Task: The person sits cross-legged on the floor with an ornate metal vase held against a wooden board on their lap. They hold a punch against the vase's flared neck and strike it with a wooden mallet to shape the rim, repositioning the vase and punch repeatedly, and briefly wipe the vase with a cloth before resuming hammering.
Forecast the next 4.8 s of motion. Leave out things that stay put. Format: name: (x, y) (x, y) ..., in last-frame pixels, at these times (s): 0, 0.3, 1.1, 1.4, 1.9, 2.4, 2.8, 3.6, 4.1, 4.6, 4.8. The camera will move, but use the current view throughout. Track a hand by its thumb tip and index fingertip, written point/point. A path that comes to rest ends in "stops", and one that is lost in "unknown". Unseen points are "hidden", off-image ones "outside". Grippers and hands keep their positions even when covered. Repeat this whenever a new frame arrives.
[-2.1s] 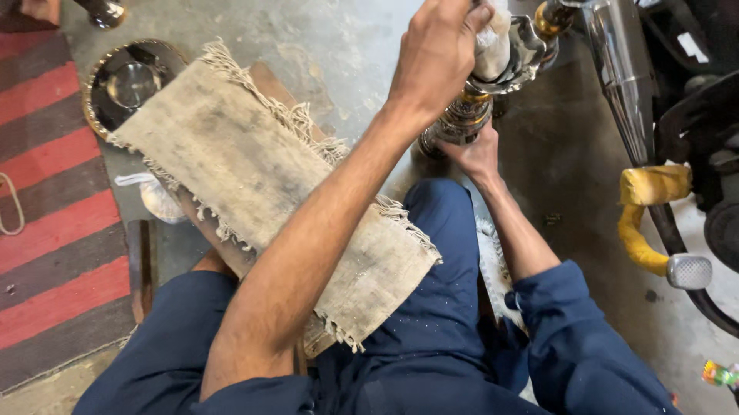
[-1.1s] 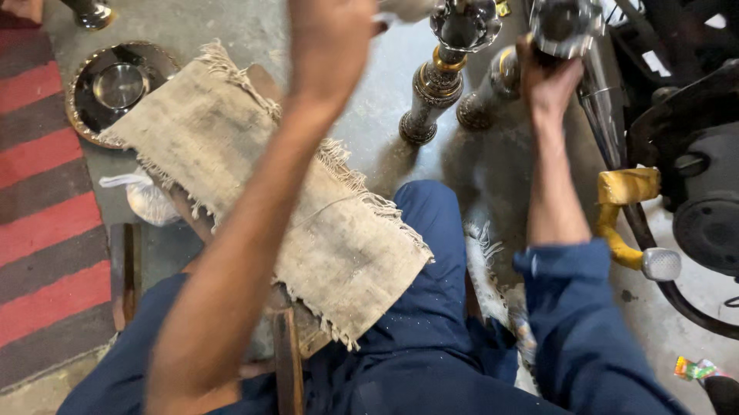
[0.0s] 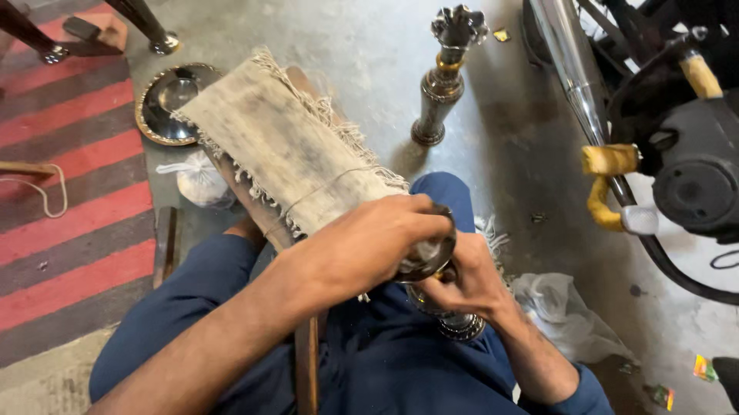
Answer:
ornate engraved metal vase: (441, 294) (438, 296) (417, 237) (436, 242) (453, 225) (382, 240) (379, 240) (376, 246) (369, 244) stops
wooden mallet stick: (306, 363) (306, 363) (306, 363) (306, 363) (306, 363) (306, 363) (306, 363) (306, 363) (306, 363) (332, 356) (255, 317)
small metal punch with red tip: hidden hidden hidden hidden hidden hidden hidden hidden (429, 118) (354, 130) (333, 155)
white cloth wad: (427, 249) (406, 250) (332, 157) (353, 166) hidden hidden hidden hidden hidden hidden hidden
thin string loop: (329, 181) hidden hidden hidden (326, 156) (319, 171) (321, 184) (328, 220) (337, 218) stops
left hand: (417, 256)/(444, 238) (393, 260)/(414, 237) (334, 186)/(328, 172) (339, 187)/(333, 184) (314, 147)/(310, 160) (320, 172)/(314, 173) (314, 135)/(312, 126) (322, 155)/(316, 157) (327, 172)/(312, 158) (350, 394)/(341, 372) (308, 334)/(287, 306)
right hand: (414, 273)/(414, 251) (404, 277)/(401, 254) (347, 188)/(356, 188) (375, 190)/(375, 200) (335, 190)/(350, 204) (320, 171)/(345, 175) (329, 171)/(369, 173) (376, 205)/(392, 199) (432, 132)/(423, 126) (360, 149)/(341, 123) (345, 165)/(322, 141)

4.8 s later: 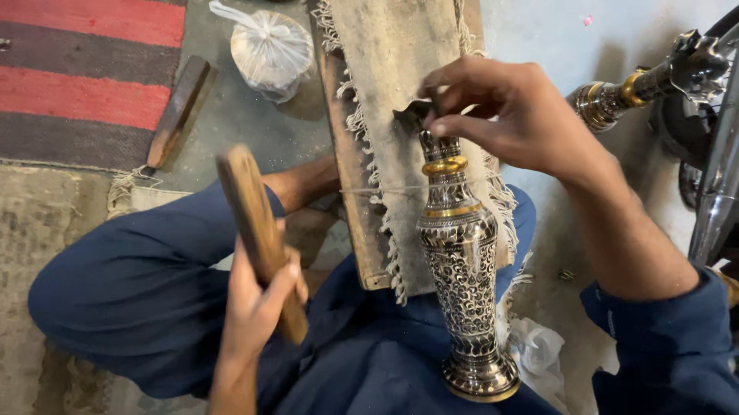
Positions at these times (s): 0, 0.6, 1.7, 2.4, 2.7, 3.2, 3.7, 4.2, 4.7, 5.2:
wooden mallet stick: (261, 242) (286, 179) (314, 137) (337, 135) (312, 119) (326, 137) (273, 144) (313, 171) (334, 123) (268, 102)
small metal punch with red tip: (432, 110) (413, 112) (419, 118) (418, 122) (417, 124) (420, 118) (399, 124) (418, 115) (395, 119) (387, 121)
left hand: (293, 270)/(281, 230) (346, 235)/(318, 184) (335, 187)/(316, 123) (327, 181)/(302, 112) (328, 178)/(307, 110) (333, 188)/(315, 116) (326, 192)/(296, 135) (319, 219)/(295, 159) (293, 178)/(273, 98) (277, 174)/(255, 98)
right hand: (437, 129)/(428, 87) (423, 134)/(409, 93) (432, 140)/(415, 102) (432, 144)/(412, 106) (431, 145)/(413, 108) (429, 139)/(415, 100) (417, 141)/(398, 110) (427, 141)/(417, 101) (404, 145)/(393, 103) (399, 146)/(385, 106)

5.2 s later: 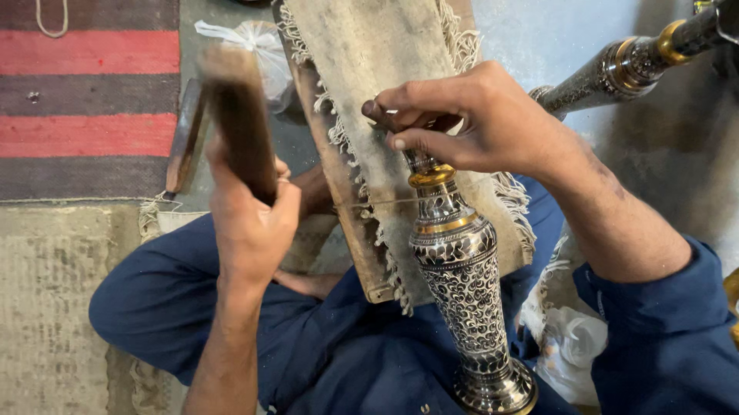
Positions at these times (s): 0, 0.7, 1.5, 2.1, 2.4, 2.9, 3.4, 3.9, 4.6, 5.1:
wooden mallet stick: (242, 133) (292, 138) (295, 147) (207, 242) (249, 181) (277, 117) (279, 116) (275, 117) (203, 104) (282, 132)
small metal punch with red tip: (383, 119) (380, 121) (371, 123) (407, 109) (379, 121) (379, 122) (383, 122) (385, 126) (386, 124) (377, 128)
left hand: (286, 183)/(249, 116) (272, 175)/(245, 114) (283, 189)/(255, 131) (305, 244)/(252, 184) (276, 222)/(249, 170) (258, 170)/(249, 77) (252, 165)/(258, 72) (244, 150)/(241, 64) (241, 149)/(227, 67) (244, 170)/(239, 96)
right hand: (400, 143)/(379, 103) (398, 145)/(377, 112) (386, 146)/(364, 108) (411, 134)/(400, 86) (386, 146)/(375, 100) (387, 146)/(376, 103) (392, 148)/(382, 108) (392, 147)/(380, 112) (396, 145)/(380, 106) (386, 145)/(371, 102)

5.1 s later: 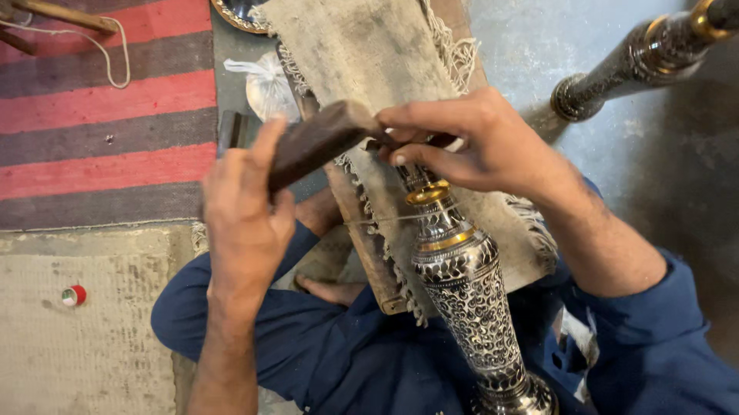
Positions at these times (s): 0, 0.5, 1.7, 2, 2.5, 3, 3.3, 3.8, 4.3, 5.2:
ornate engraved metal vase: (460, 279) (460, 279) (460, 279) (460, 279) (460, 279) (460, 279) (460, 279) (460, 279) (460, 279) (474, 283)
wooden mallet stick: (303, 152) (217, 216) (349, 117) (346, 100) (350, 107) (347, 97) (337, 81) (290, 157) (336, 306) (336, 306)
small metal punch with red tip: (389, 141) (413, 127) (416, 142) (416, 141) (418, 142) (415, 142) (411, 133) (402, 139) (548, 132) (433, 145)
left hand: (273, 189)/(260, 126) (290, 239)/(242, 182) (264, 180)/(297, 83) (256, 176)/(289, 80) (256, 164)/(300, 70) (245, 155)/(287, 59) (253, 163)/(267, 60) (232, 206)/(247, 133) (338, 245)/(334, 205) (399, 140)/(409, 114)
right hand: (400, 156)/(380, 117) (416, 150)/(395, 106) (417, 160)/(405, 124) (414, 160)/(404, 128) (417, 159)/(406, 131) (415, 157)/(402, 127) (413, 154)/(400, 114) (414, 151)/(402, 117) (537, 148)/(547, 117) (454, 163)/(436, 127)

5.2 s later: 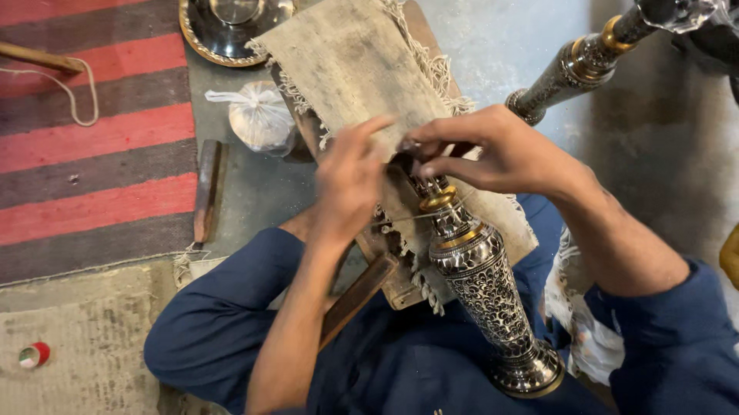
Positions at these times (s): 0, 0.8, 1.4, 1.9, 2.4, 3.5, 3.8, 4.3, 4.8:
wooden mallet stick: (350, 304) (300, 219) (312, 189) (330, 184) (284, 183) (260, 194) (308, 189) (280, 252) (307, 162)
small metal punch with red tip: (412, 156) (389, 154) (382, 157) (388, 159) (383, 163) (383, 159) (368, 166) (393, 158) (372, 165)
left hand: (379, 156)/(386, 132) (322, 249)/(292, 213) (304, 225)/(276, 168) (293, 221)/(261, 168) (288, 220)/(257, 163) (297, 223)/(252, 177) (295, 232)/(252, 181) (325, 278)/(274, 231) (251, 231)/(218, 162)
right hand: (432, 171)/(413, 139) (404, 171)/(382, 141) (398, 177)/(374, 147) (402, 177)/(379, 146) (403, 178)/(378, 149) (396, 178)/(375, 150) (388, 182)/(364, 156) (402, 174)/(385, 139) (385, 186)/(369, 149)

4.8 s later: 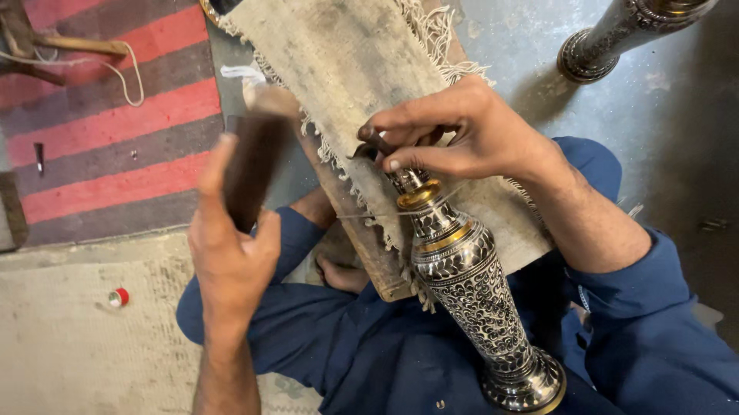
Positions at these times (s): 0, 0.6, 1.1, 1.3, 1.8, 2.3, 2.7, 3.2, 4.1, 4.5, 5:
ornate engraved metal vase: (462, 274) (462, 274) (462, 274) (462, 274) (462, 274) (462, 274) (462, 274) (462, 274) (472, 268) stops
wooden mallet stick: (254, 167) (295, 154) (239, 158) (259, 155) (266, 153) (293, 155) (286, 158) (315, 239) (357, 294) (357, 294) (331, 239)
small metal punch with red tip: (379, 142) (389, 142) (388, 143) (388, 143) (391, 144) (399, 138) (389, 143) (487, 73) (575, 99) (412, 133) (412, 125)
left hand: (266, 209)/(222, 147) (270, 195)/(250, 121) (261, 191)/(231, 121) (260, 192)/(227, 121) (258, 187)/(245, 118) (262, 188)/(261, 116) (270, 192)/(229, 131) (315, 270)/(305, 223) (454, 93)/(472, 78) (353, 190)/(358, 167) (378, 266)/(354, 226)
right hand: (394, 164)/(374, 124) (403, 159)/(387, 120) (405, 162)/(385, 123) (405, 161)/(383, 125) (408, 156)/(382, 127) (410, 151)/(385, 118) (404, 154)/(379, 123) (479, 95)/(473, 60) (562, 120)/(562, 83) (429, 153)/(402, 116) (426, 148)/(401, 115)

